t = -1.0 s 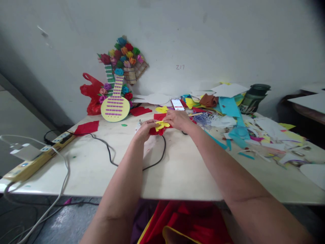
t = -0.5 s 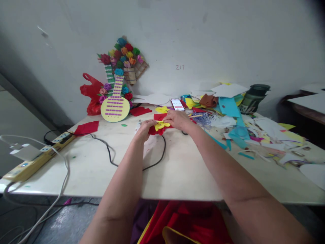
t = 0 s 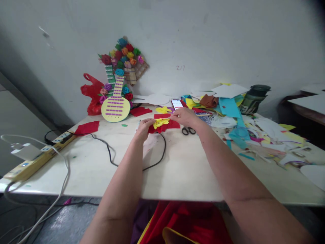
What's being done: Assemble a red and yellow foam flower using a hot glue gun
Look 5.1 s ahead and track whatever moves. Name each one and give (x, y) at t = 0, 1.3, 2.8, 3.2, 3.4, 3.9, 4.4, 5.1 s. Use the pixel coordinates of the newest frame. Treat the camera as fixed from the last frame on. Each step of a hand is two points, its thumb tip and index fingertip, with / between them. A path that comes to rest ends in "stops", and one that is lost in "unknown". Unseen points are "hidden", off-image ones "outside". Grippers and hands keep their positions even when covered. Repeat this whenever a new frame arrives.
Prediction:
red and yellow foam flower: (159, 125) (142, 117) (146, 121) stops
white hot glue gun: (151, 135) (147, 131) (163, 116) (164, 116) (164, 116) (164, 117) (164, 117) (167, 114)
left hand: (156, 120)/(156, 121) (137, 115)/(137, 115) (143, 118)/(143, 119) (145, 118)/(145, 120) (146, 118)/(146, 120) (146, 118)/(147, 119) (147, 118)/(147, 119) (145, 118)/(144, 118)
right hand: (171, 117)/(171, 120) (159, 129)/(156, 124) (159, 123)/(164, 128) (159, 122)/(166, 129) (159, 122)/(165, 128) (159, 123)/(162, 128) (159, 124)/(162, 127) (162, 118)/(167, 126)

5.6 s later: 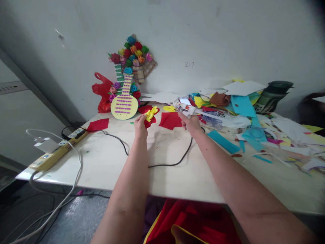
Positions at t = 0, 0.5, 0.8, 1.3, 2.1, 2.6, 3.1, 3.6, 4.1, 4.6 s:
red and yellow foam flower: (150, 115) (151, 115) (160, 118) (167, 124) stops
white hot glue gun: (186, 108) (163, 127) (162, 130) (163, 133) stops
left hand: (147, 115)/(146, 115) (147, 114)/(146, 113) (155, 116)/(155, 116) (165, 120)/(164, 120) (167, 122)/(167, 121) (168, 121)/(168, 121) (168, 121)/(169, 120) (169, 122)/(169, 120) stops
right hand: (179, 112)/(179, 117) (171, 132)/(165, 124) (170, 131)/(165, 126) (172, 117)/(173, 119) (172, 120)/(173, 122) (172, 121)/(173, 123) (172, 122)/(173, 123) (172, 122)/(173, 123) (174, 119)/(174, 118) (173, 121)/(171, 120)

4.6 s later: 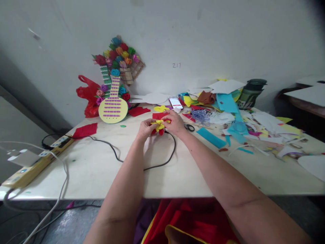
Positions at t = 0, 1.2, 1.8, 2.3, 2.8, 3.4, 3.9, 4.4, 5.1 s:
thin wooden stick: hidden hidden hidden hidden hidden (185, 115) (177, 118) stops
right hand: (163, 122)/(161, 121) (162, 123)/(161, 123) (164, 120)/(164, 122) (174, 114)/(172, 116) unknown

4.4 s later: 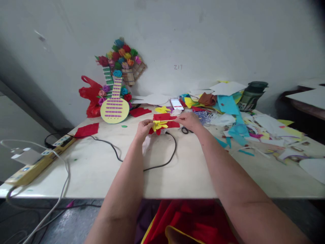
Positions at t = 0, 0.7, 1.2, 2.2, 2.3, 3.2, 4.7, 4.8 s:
right hand: (175, 119)/(175, 120) (171, 121)/(169, 120) (169, 121)/(168, 121) (165, 123)/(163, 121) (164, 123)/(163, 122) (165, 124)/(165, 125) stops

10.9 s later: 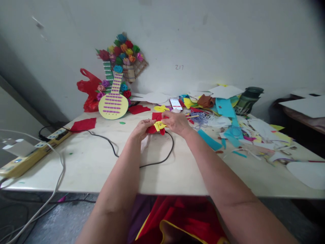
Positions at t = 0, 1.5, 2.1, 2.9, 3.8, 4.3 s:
red and yellow foam flower: (158, 127) (158, 127) (157, 126) (158, 124) (158, 123) (156, 116)
left hand: (156, 121)/(156, 123) (157, 122)/(157, 122) (155, 120)/(156, 120) (154, 120)/(154, 119) (151, 122)/(154, 120) (151, 119)/(151, 111)
right hand: (165, 121)/(163, 125) (163, 122)/(161, 121) (164, 121)/(162, 122) (166, 120)/(161, 122) (168, 120)/(166, 119) (166, 114)/(170, 119)

